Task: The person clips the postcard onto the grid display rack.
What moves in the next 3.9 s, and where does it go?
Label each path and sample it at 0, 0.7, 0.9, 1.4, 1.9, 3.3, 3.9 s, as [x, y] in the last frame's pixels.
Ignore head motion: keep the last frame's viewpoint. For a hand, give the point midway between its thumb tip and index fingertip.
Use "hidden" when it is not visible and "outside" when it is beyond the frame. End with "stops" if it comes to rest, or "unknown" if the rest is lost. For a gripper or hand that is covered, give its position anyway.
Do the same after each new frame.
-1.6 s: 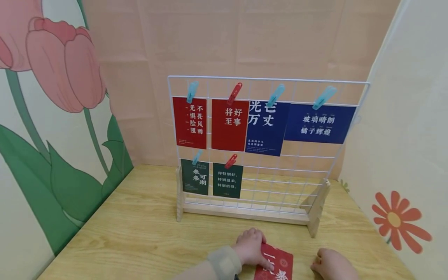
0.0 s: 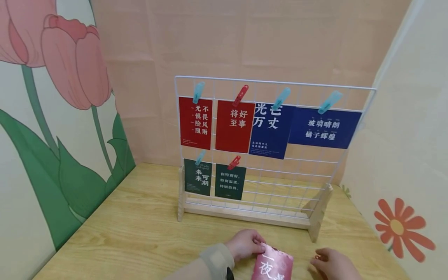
red postcard with white characters 一夜暴富: [272, 271] [272, 265] [270, 260] [269, 254] [268, 241] [268, 218] [270, 209]
red plastic clothespin: hidden [314, 247] [311, 244] [313, 235] [311, 227] [303, 201] [301, 190]
left hand: [274, 249] [271, 240] [271, 234] [269, 226] [267, 216] [267, 197] [267, 189]
right hand: [320, 257] [319, 236] [319, 233] [323, 225] [322, 219] [318, 196] [317, 186]

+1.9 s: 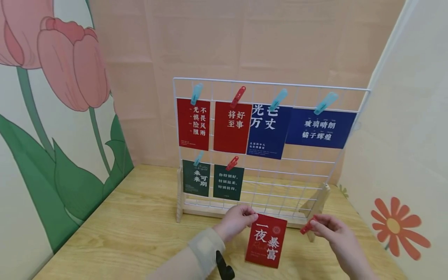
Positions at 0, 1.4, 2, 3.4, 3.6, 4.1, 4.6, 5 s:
red postcard with white characters 一夜暴富: [266, 240] [266, 218] [268, 209] [268, 192] stops
red plastic clothespin: [309, 226] [300, 200] [298, 190] [292, 171] [290, 170] [287, 168] stops
left hand: [265, 216] [265, 197] [265, 189] [268, 176] stops
right hand: [319, 218] [315, 196] [314, 185] [307, 168] [306, 166] [302, 164] [299, 163] [298, 163]

